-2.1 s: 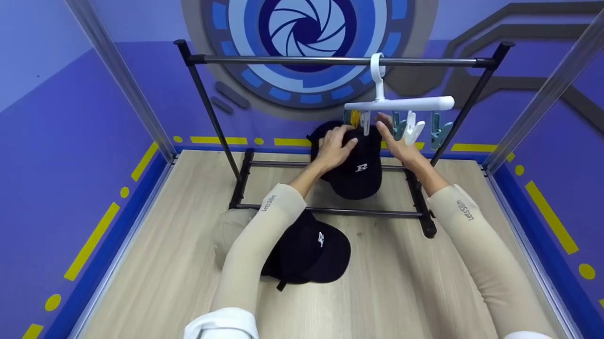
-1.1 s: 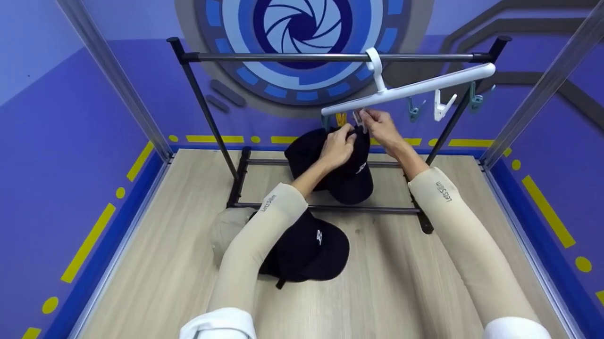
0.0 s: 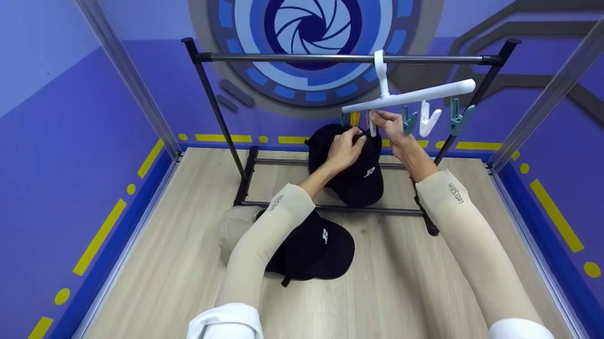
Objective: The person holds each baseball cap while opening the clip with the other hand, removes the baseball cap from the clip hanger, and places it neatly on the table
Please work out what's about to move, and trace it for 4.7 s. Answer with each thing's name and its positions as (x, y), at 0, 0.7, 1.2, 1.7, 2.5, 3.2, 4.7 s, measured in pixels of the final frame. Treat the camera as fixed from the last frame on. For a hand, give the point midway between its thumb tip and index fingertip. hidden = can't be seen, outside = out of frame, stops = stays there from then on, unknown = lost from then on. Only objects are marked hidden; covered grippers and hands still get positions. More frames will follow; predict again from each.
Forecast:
dark baseball cap with white logo: (358, 175) (357, 184) (358, 187) (362, 197) (349, 222) (345, 241) (327, 245)
left hand: (368, 141) (373, 155) (376, 159) (382, 166) (373, 194) (357, 211) (311, 229)
right hand: (373, 117) (370, 118) (375, 122) (389, 137) (410, 148) (417, 161) (422, 176)

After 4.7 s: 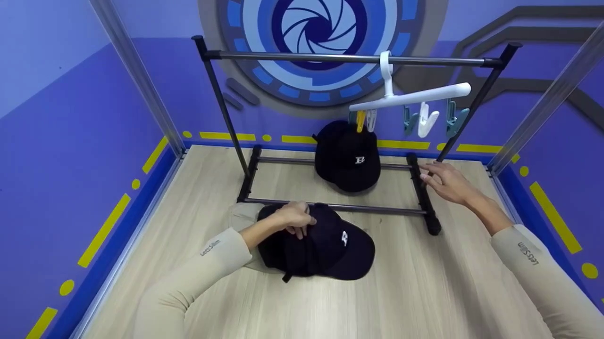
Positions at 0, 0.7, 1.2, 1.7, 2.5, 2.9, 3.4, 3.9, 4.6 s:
dark baseball cap with white logo: (351, 160) (351, 160) (351, 160) (351, 160) (351, 160) (351, 160) (354, 156) (354, 156) (343, 171)
left hand: (314, 226) (313, 207) (311, 180) (316, 181) (330, 156) (344, 140) (350, 136) (356, 140) (359, 146)
right hand: (423, 175) (424, 178) (423, 180) (419, 181) (401, 181) (407, 184) (407, 175) (402, 166) (382, 153)

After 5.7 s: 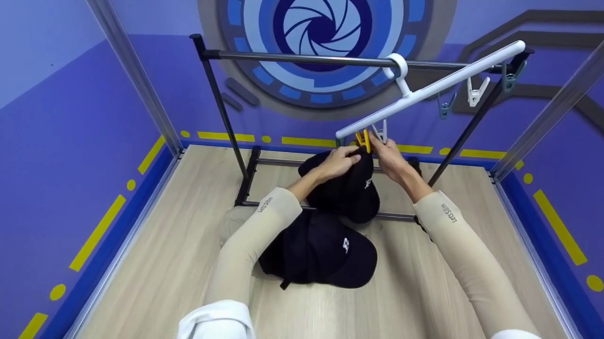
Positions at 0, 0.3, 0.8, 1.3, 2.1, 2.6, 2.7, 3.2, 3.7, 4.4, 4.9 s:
dark baseball cap with white logo: (351, 190) (351, 190) (354, 191) (359, 197) (362, 195) (361, 196) (362, 196) (365, 208) (373, 231) (362, 246) (363, 249)
left hand: (366, 158) (365, 158) (369, 160) (374, 171) (379, 167) (380, 166) (380, 167) (381, 177) (390, 200) (377, 214) (364, 222)
right hand: (367, 140) (366, 137) (367, 136) (369, 138) (400, 136) (415, 148) (416, 150) (427, 158) (428, 170) (425, 180) (420, 185)

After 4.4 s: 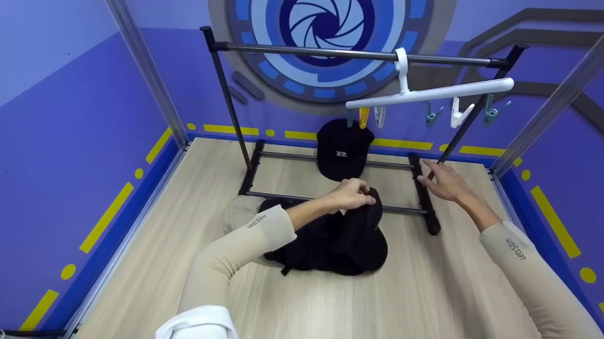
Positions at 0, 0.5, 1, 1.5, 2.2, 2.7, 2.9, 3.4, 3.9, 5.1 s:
dark baseball cap with white logo: (343, 149) (343, 149) (343, 149) (343, 149) (343, 149) (343, 149) (343, 149) (343, 149) (348, 149) (336, 170)
left hand: (375, 203) (363, 210) (343, 217) (335, 218) (330, 220) (312, 182) (309, 168) (324, 140) (343, 132) (348, 147)
right hand: (423, 173) (419, 177) (417, 183) (417, 187) (421, 192) (417, 196) (415, 197) (413, 198) (409, 196) (396, 191)

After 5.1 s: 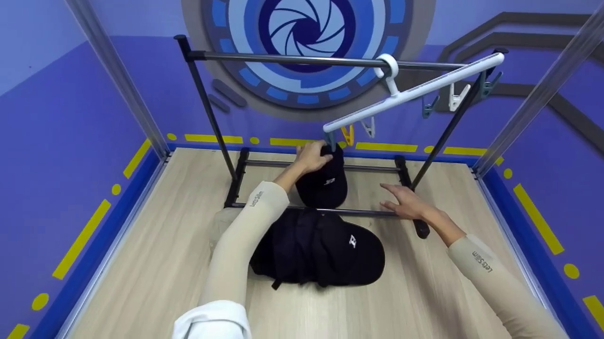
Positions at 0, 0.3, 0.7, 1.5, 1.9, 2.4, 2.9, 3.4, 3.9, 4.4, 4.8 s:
dark baseball cap with white logo: (323, 178) (325, 181) (326, 182) (326, 185) (328, 185) (328, 184) (328, 184) (327, 187) stops
white clip hanger with colored clips: (402, 97) (402, 97) (402, 98) (401, 99) (400, 99) (399, 99) (396, 98) (392, 98) (387, 95) (383, 101) (363, 114)
left hand: (334, 154) (335, 159) (334, 165) (335, 172) (335, 173) (333, 170) (334, 169) (334, 177) stops
right hand: (384, 197) (378, 193) (375, 182) (347, 158) (342, 152) (338, 151) (335, 150) (336, 149) (336, 149) (330, 145) (340, 143)

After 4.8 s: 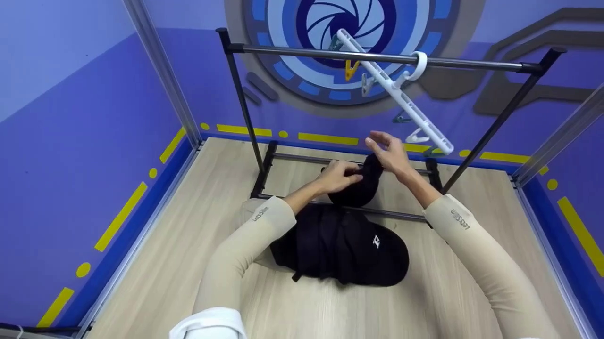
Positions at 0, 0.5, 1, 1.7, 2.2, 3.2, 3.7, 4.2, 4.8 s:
dark baseball cap with white logo: (357, 187) (352, 182) (339, 173) (340, 172) (346, 169) (389, 213) (395, 240) (414, 253) (394, 258)
left hand: (365, 179) (358, 166) (353, 147) (353, 136) (361, 134) (404, 184) (417, 217) (433, 226) (400, 232)
right hand: (371, 141) (390, 152) (407, 164) (420, 178) (431, 179) (451, 187) (455, 190) (461, 192) (458, 198)

